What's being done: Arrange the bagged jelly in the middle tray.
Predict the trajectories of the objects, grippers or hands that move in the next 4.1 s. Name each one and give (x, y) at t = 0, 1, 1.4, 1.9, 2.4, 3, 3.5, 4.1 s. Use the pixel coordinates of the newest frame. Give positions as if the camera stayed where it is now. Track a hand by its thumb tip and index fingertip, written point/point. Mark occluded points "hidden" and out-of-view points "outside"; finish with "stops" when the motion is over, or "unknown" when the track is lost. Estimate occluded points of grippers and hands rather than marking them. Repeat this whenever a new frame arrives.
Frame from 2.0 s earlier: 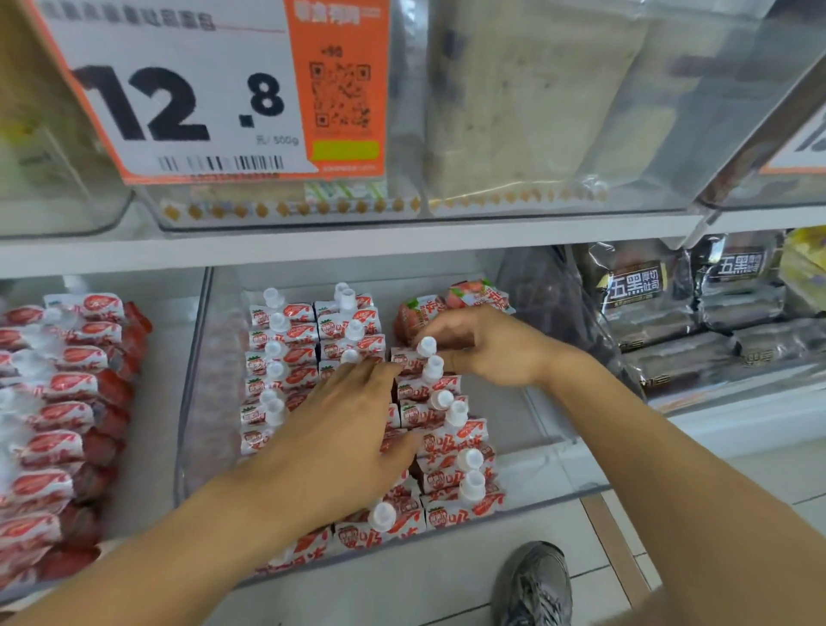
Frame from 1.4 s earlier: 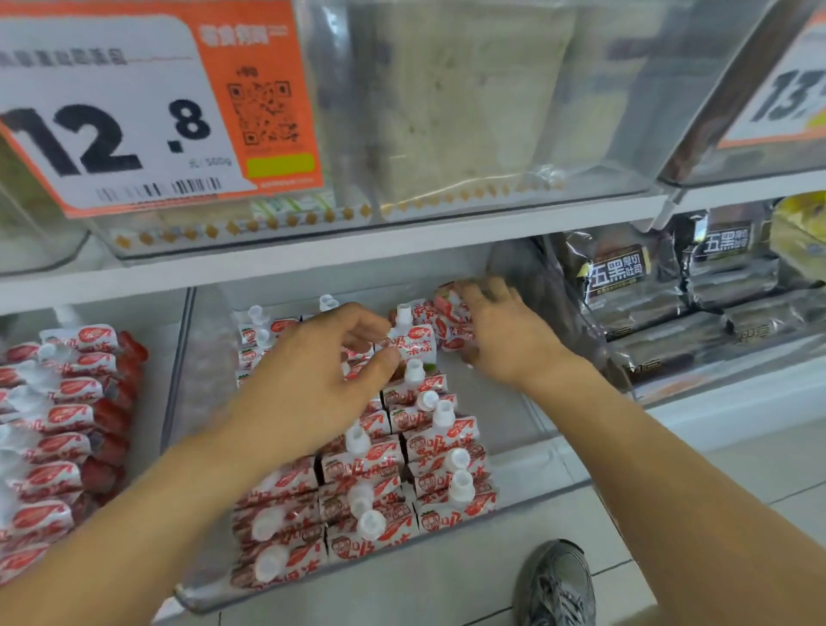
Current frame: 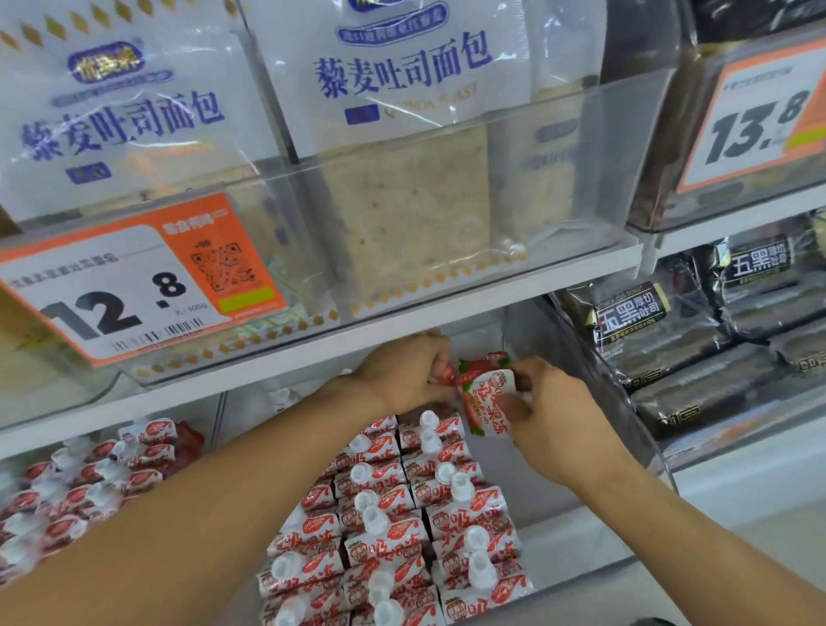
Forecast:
red and white jelly pouch: (488, 400) (473, 370) (426, 372) (413, 390) stops
red and white jelly pouch: hidden hidden hidden hidden hidden (469, 382) (436, 373) (406, 364)
left hand: (461, 398)/(440, 377) (416, 412)/(420, 402) (406, 423)/(405, 416) (365, 502)/(355, 439) (368, 511)/(354, 434) (382, 542)/(358, 426) (382, 543)/(357, 428) (380, 535)/(358, 433)
right hand: (506, 397)/(503, 378) (494, 356)/(496, 345) (424, 362)/(424, 350) (398, 396)/(404, 391) (428, 380)/(417, 378) (501, 388)/(485, 368) (428, 361)/(417, 334) (421, 360)/(425, 335)

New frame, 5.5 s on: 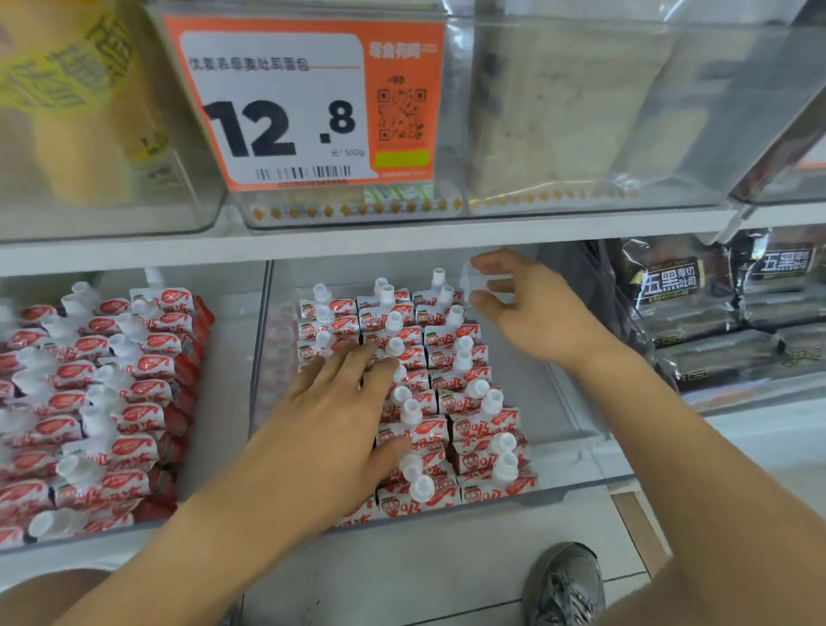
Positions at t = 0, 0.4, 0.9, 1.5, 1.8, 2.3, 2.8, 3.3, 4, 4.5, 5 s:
red and white jelly pouch: (436, 296) (436, 296) (436, 296) (436, 296) (436, 296) (436, 296) (436, 296) (436, 296) (436, 296) (470, 298) (476, 296)
row of red and white jelly pouches: (470, 398) (470, 398) (473, 390) (483, 393) (484, 395) (487, 393) (497, 385) (494, 376) (500, 388) (509, 384) (512, 385)
left hand: (417, 436)/(400, 356) (434, 529)/(432, 479) (429, 529)/(434, 499) (449, 537)/(441, 498) (450, 534)/(442, 497) (449, 531)/(439, 495) (449, 529)/(444, 494) (443, 529)/(443, 495) (440, 529)/(444, 499) (447, 528)/(446, 498) (440, 531)/(446, 497)
right hand: (472, 291)/(472, 260) (475, 516)/(441, 414) (469, 484)/(449, 394) (502, 489)/(468, 401) (514, 481)/(478, 350) (444, 408)/(418, 333) (441, 351)/(433, 275) (440, 318)/(431, 302) (482, 461)/(459, 362) (451, 351)/(444, 282) (459, 336)/(452, 284)

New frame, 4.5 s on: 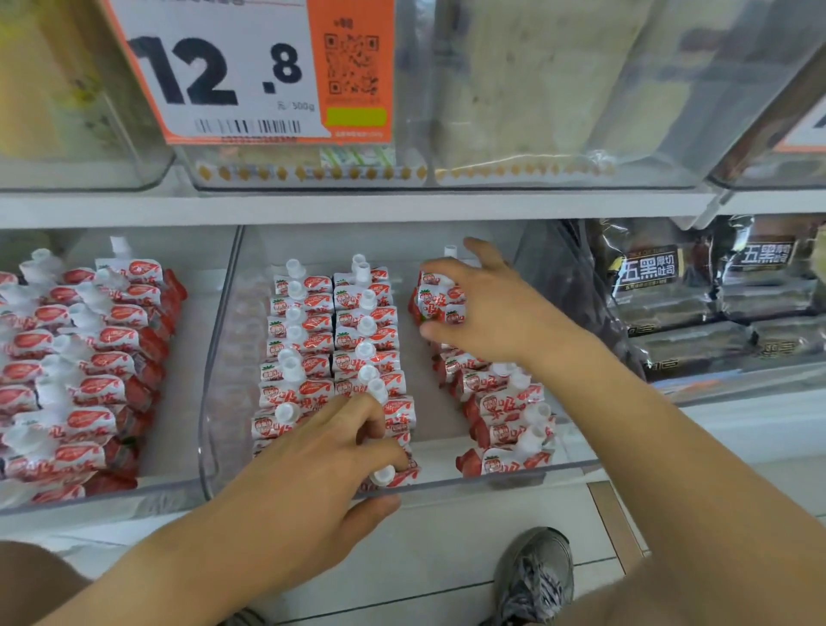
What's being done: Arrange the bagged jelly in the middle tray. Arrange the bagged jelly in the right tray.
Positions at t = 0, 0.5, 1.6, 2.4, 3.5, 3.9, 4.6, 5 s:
red and white jelly pouch: (440, 278) (448, 275) (465, 272) (495, 268) stops
row of red and white jelly pouches: (480, 368) (483, 369) (499, 362) (548, 357) (552, 356) (539, 356) (552, 359) (547, 356)
left hand: (405, 508)/(407, 478) (398, 511)/(407, 477) (477, 269)/(435, 279) (518, 371)/(499, 374) (468, 278)/(464, 290) (508, 292)/(511, 292) (537, 393)/(525, 393) (540, 442)/(535, 431)
right hand: (424, 333)/(421, 263) (432, 318)/(428, 265) (599, 413)/(599, 404) (598, 416)/(600, 401) (607, 434)/(596, 398) (606, 421)/(574, 361) (602, 427)/(586, 366) (606, 429)/(586, 371)

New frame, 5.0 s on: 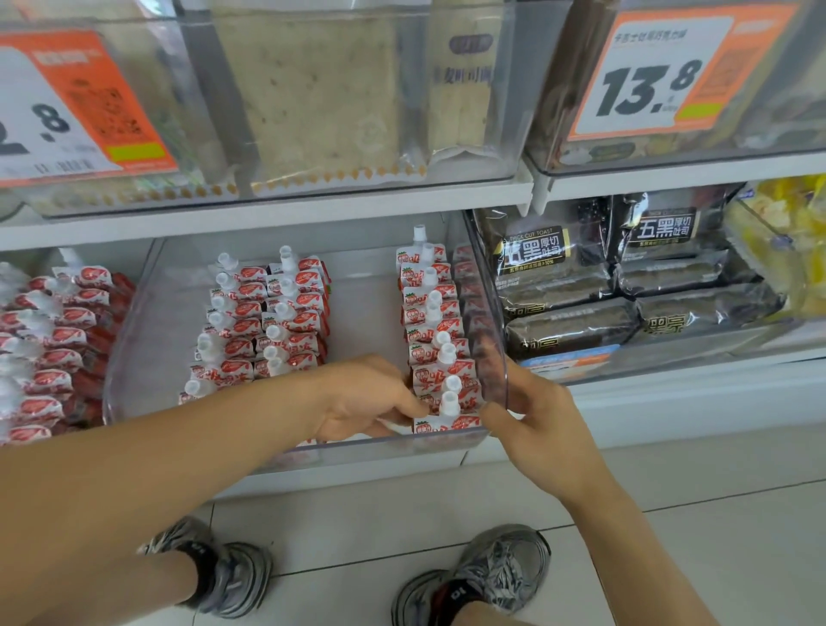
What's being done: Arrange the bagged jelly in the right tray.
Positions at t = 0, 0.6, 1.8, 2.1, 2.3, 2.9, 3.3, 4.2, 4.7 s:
row of red and white jelly pouches: (292, 343) (292, 343) (294, 349) (267, 352) (314, 348) (337, 347) (280, 355) (280, 347) (334, 351)
left hand: (428, 417)/(433, 407) (392, 399)/(391, 390) (211, 503)/(199, 476) (207, 515)/(203, 475) (210, 509)/(203, 472) (219, 504)/(207, 469) (221, 502)/(204, 471) (241, 319)/(249, 309) (306, 273)/(310, 270)
right hand: (484, 404)/(465, 352) (479, 404)/(466, 398) (278, 437)/(263, 372) (235, 413)/(241, 326) (242, 313)/(259, 233) (287, 306)/(293, 260) (235, 348)/(251, 289) (301, 317)/(357, 258) (344, 270)/(359, 260)

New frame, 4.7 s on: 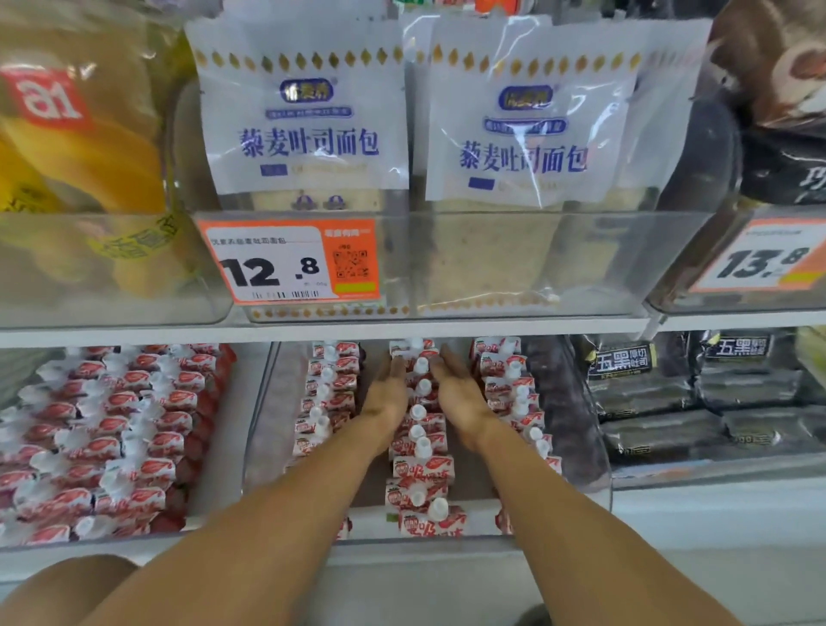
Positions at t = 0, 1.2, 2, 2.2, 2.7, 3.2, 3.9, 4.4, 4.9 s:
left hand: (398, 355)/(395, 350) (412, 400)/(420, 416) (426, 497)/(428, 509) (417, 476)/(413, 501) (410, 495)/(430, 474) (407, 471)/(412, 470) (402, 402)/(411, 412) (409, 401)/(413, 417) (406, 357)/(405, 344)
right hand: (434, 356)/(441, 345) (437, 397)/(422, 406) (442, 500)/(441, 510) (445, 460)/(453, 488) (455, 479)/(444, 493) (446, 469)/(431, 467) (445, 399)/(431, 409) (444, 416)/(433, 414) (433, 357)/(429, 345)

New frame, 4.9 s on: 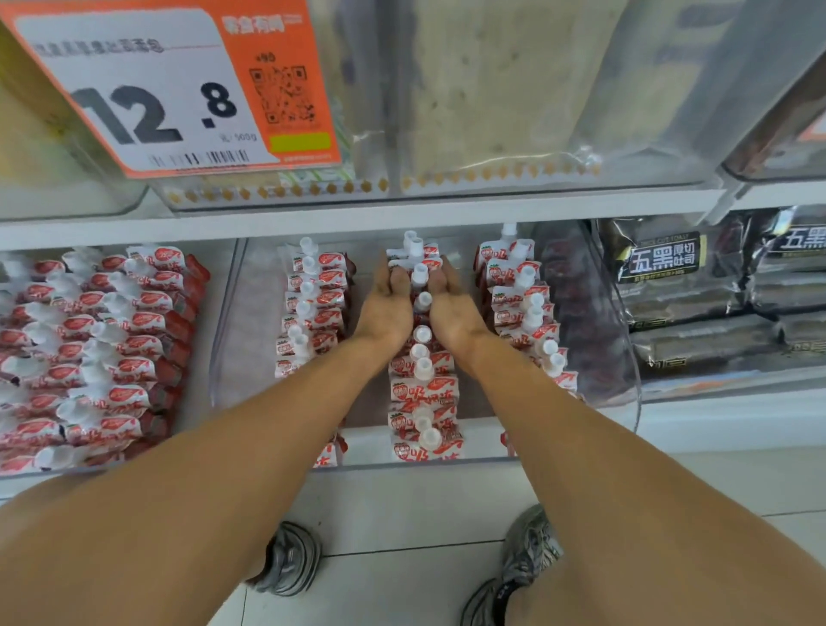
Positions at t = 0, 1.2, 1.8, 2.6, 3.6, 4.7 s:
row of red and white jelly pouches: (421, 348) (422, 345) (421, 346) (403, 332) stops
left hand: (400, 267)/(399, 254) (416, 369)/(408, 396) (420, 419)/(415, 434) (240, 394)/(215, 324) (241, 401)/(204, 327) (229, 400)/(206, 328)
right hand: (431, 267)/(428, 255) (436, 365)/(431, 369) (428, 425)/(436, 421) (317, 260)/(342, 259) (296, 347)/(310, 357) (300, 263)/(324, 270)

